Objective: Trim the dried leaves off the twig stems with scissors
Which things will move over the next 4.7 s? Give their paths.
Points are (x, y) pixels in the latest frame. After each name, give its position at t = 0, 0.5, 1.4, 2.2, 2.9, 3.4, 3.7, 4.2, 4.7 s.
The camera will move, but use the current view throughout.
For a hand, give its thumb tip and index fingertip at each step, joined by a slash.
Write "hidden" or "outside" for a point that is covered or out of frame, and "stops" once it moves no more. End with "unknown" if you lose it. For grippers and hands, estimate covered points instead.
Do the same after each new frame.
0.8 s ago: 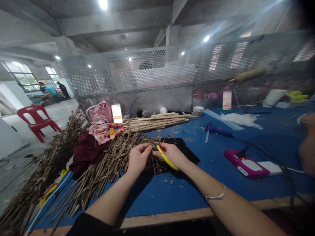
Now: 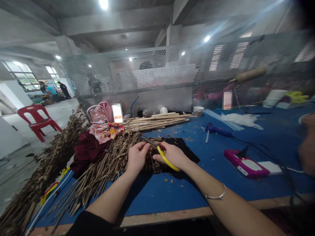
left hand: (151, 144)/(152, 145) (156, 148)/(156, 148) (154, 147)/(155, 147) (154, 145)/(154, 149) (153, 146)/(155, 151) (155, 147)/(156, 153) (155, 147)/(155, 154) (153, 146)/(154, 151) (154, 147)/(154, 155)

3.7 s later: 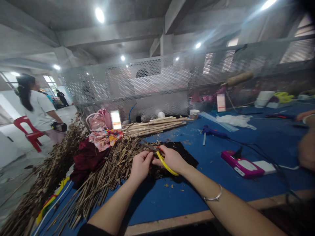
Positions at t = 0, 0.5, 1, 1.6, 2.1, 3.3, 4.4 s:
left hand: (154, 153)/(155, 160) (152, 152)/(154, 157) (153, 152)/(154, 161) (152, 152)/(155, 159) (151, 152)/(153, 157) (152, 151)/(153, 152) (152, 150)/(154, 155)

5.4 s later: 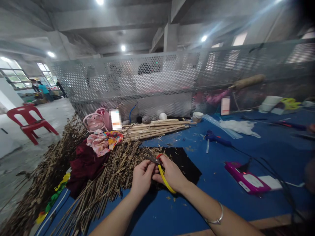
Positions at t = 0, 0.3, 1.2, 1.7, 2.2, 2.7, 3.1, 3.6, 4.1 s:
yellow and red handled scissors: (159, 165) (159, 164) (159, 163) (159, 163) (159, 164) (158, 164) (159, 164) (165, 158) (162, 161)
dried leafy twig: hidden hidden hidden hidden hidden hidden hidden (124, 159) (125, 143)
left hand: (155, 163)/(158, 163) (153, 161)/(155, 164) (150, 160)/(152, 162) (151, 160)/(152, 161) (151, 160)/(152, 165) (150, 160)/(152, 163) (150, 160)/(152, 165) (125, 161)/(121, 159) (122, 150)/(122, 149)
right hand: (152, 176)/(158, 164) (154, 176)/(159, 163) (154, 176)/(160, 164) (155, 173)/(159, 163) (154, 173)/(161, 166) (153, 175)/(160, 165) (155, 172)/(162, 166) (158, 164)/(166, 163) (156, 168)/(160, 161)

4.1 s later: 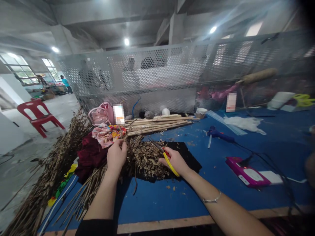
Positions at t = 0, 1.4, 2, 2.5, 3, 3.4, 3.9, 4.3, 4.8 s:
yellow and red handled scissors: (164, 153) (168, 148) (164, 153) (163, 156) (156, 162) (183, 150) (184, 142) (170, 142) (171, 156)
dried leafy twig: (128, 136) (156, 161) (142, 150) (140, 149) (131, 149) (132, 145) (142, 147) (146, 148) (148, 151)
left hand: (125, 142)/(125, 141) (157, 160)/(163, 157) (140, 144)/(138, 143) (137, 143)/(135, 142) (121, 140)/(120, 140) (127, 141)/(127, 139) (147, 148)/(146, 145) (149, 147)/(148, 148) (145, 144)/(146, 149)
right hand: (158, 160)/(161, 154) (163, 153)/(161, 155) (158, 162)/(160, 161) (158, 166)/(162, 162) (158, 167)/(157, 164) (177, 155)/(179, 151) (179, 147)/(183, 143) (163, 146)/(170, 149) (168, 155)/(171, 167)

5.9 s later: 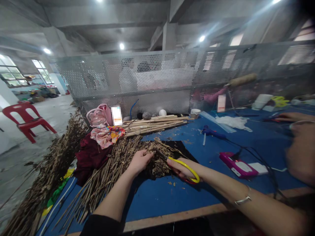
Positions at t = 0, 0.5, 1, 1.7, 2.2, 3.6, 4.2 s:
yellow and red handled scissors: (172, 161) (174, 166) (172, 164) (173, 158) (163, 154) stops
dried leafy twig: (154, 153) (153, 152) (154, 154) (145, 146) (150, 149) stops
left hand: (155, 152)/(149, 159) (152, 151)/(148, 158) (154, 154)/(150, 161) (144, 147)/(144, 145) (149, 146)/(148, 147) (152, 148)/(152, 149) (153, 147)/(152, 148)
right hand: (167, 159)/(179, 172) (168, 159)/(176, 178) (166, 162)/(178, 175) (169, 161)/(179, 169) (158, 161)/(163, 157) (158, 157)/(164, 158) (156, 164)/(160, 153)

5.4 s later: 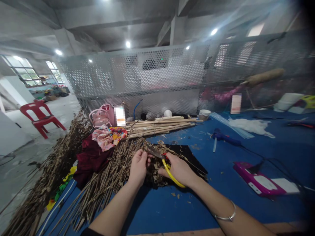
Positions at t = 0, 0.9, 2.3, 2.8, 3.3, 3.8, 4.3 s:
dried leafy twig: (149, 153) (153, 156) (151, 154) (151, 155) (151, 155) (153, 155) (155, 158)
left hand: (148, 150)/(148, 154) (153, 153)/(154, 158) (149, 153)/(152, 155) (150, 153)/(151, 154) (150, 155)/(151, 155) (152, 152)/(151, 154) (155, 155)/(155, 159)
right hand: (159, 171)/(165, 161) (159, 164)/(169, 166) (160, 165)/(170, 167) (161, 165)/(170, 164) (160, 166)/(170, 167) (158, 168)/(165, 160) (156, 169)/(164, 164)

